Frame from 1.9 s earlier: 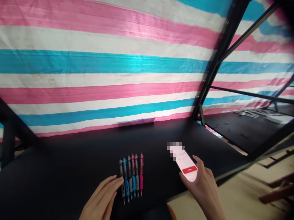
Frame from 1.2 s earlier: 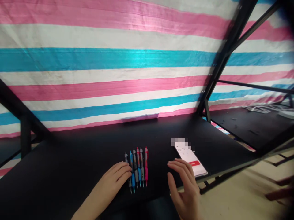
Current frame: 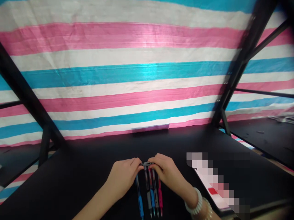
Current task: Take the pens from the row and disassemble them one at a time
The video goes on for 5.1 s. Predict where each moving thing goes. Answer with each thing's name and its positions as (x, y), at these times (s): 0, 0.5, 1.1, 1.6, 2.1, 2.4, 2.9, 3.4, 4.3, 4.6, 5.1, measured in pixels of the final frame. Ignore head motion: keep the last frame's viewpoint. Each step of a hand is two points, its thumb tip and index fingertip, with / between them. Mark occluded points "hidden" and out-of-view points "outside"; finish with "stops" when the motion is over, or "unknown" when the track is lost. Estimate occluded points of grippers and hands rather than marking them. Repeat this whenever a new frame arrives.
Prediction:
gray grip pen: (139, 166) (140, 166) (140, 164) (140, 164) (135, 161) (135, 161) (141, 163) (139, 164) (138, 164) stops
left hand: (141, 167)/(140, 168) (133, 167)/(137, 165) (131, 166)/(135, 163) (132, 165)/(135, 162) (127, 159)/(127, 162) (126, 160)/(126, 163) (129, 161)/(129, 164) (132, 162)/(131, 165) (130, 163)/(129, 166) stops
right hand: (152, 163)/(147, 166) (151, 161)/(152, 168) (153, 154)/(156, 166) (153, 154)/(155, 165) (165, 155)/(168, 156) (166, 156)/(169, 156) (163, 158)/(166, 158) (153, 160)/(154, 161) (153, 161)/(153, 167) (153, 163)/(153, 165) (152, 166)/(157, 178)

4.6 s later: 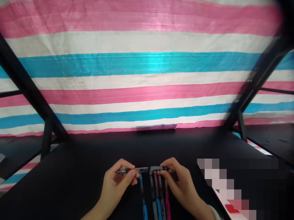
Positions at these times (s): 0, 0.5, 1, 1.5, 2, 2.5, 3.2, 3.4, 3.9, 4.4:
gray grip pen: (143, 169) (141, 171) (141, 171) (139, 172) (130, 182) (132, 185) (133, 189) (134, 189) (133, 188) (131, 187)
left hand: (136, 169)/(133, 171) (134, 166)/(132, 169) (133, 165)/(132, 167) (131, 165)/(132, 166) (128, 162)/(126, 147) (132, 163)/(129, 153) (133, 165)/(131, 156) (133, 165)/(130, 157) (133, 164)/(130, 155) (130, 162)/(128, 154)
right hand: (161, 170)/(161, 171) (161, 174)/(165, 187) (157, 178)/(163, 187) (154, 178)/(162, 197) (158, 177)/(152, 175) stops

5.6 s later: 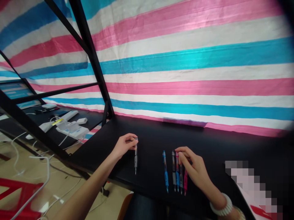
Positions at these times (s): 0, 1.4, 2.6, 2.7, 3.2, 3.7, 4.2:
gray grip pen: (136, 156) (130, 151) stops
blue grip pen: (165, 171) (165, 170) (166, 146) (166, 147) (172, 144) stops
left hand: (139, 141)/(137, 138) (163, 161)/(167, 165) (167, 143)/(167, 148) (168, 143)/(167, 149) (166, 140)/(165, 140) (166, 142)/(164, 142) (165, 142)/(163, 142)
right hand: (179, 153)/(175, 153) (195, 153)/(193, 146) (182, 150)/(182, 159) (182, 151)/(181, 158) (184, 148)/(183, 147) (186, 146)/(186, 148) (189, 143)/(191, 155)

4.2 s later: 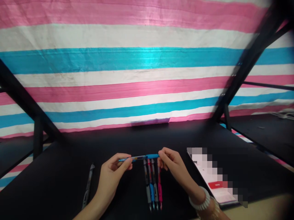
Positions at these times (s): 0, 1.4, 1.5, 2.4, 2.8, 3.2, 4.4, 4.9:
right hand: (157, 151)/(161, 163) (157, 151)/(159, 161) (156, 152)/(159, 160) (171, 154)/(174, 154) (172, 154)/(176, 154) (171, 153)/(175, 155) (158, 158)/(157, 164) (155, 162)/(155, 164)

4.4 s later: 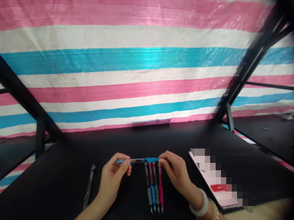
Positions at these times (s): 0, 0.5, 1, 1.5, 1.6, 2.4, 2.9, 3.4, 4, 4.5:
blue grip pen: (140, 161) (139, 161) (140, 162) (139, 163) (139, 164) (138, 164) (133, 176) (132, 182) (132, 181) (105, 187)
left hand: (130, 159)/(129, 161) (129, 158)/(129, 161) (129, 158)/(129, 160) (129, 160)/(129, 160) (129, 160)/(129, 160) (129, 157)/(129, 155) (130, 159)/(125, 147) (133, 161)/(131, 151) (134, 161)/(132, 151) (107, 161)/(104, 153)
right hand: (160, 159)/(158, 165) (157, 163)/(157, 165) (156, 167)/(159, 174) (156, 167)/(166, 179) (156, 167)/(167, 179) (150, 172)/(158, 183) (156, 166)/(151, 165) (155, 167)/(150, 166) (155, 167)/(150, 168) (157, 171)/(151, 169)

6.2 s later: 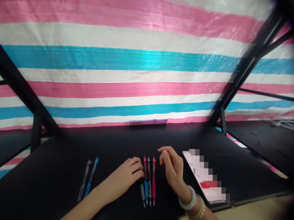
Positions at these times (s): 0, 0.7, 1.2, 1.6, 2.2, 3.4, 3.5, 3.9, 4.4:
gray grip pen: (142, 185) (134, 160) (134, 163) (138, 153) (137, 156) stops
left hand: (140, 176)/(144, 179) (130, 160)/(136, 159) (132, 162)/(135, 162) (125, 152)/(126, 152) (126, 153)/(123, 155) (122, 153)/(121, 159) stops
right hand: (164, 151)/(158, 153) (150, 156)/(152, 170) (149, 159)/(145, 162) (151, 156)/(149, 158) (150, 158)/(148, 160) (153, 155)/(151, 153) (154, 153)/(152, 160) stops

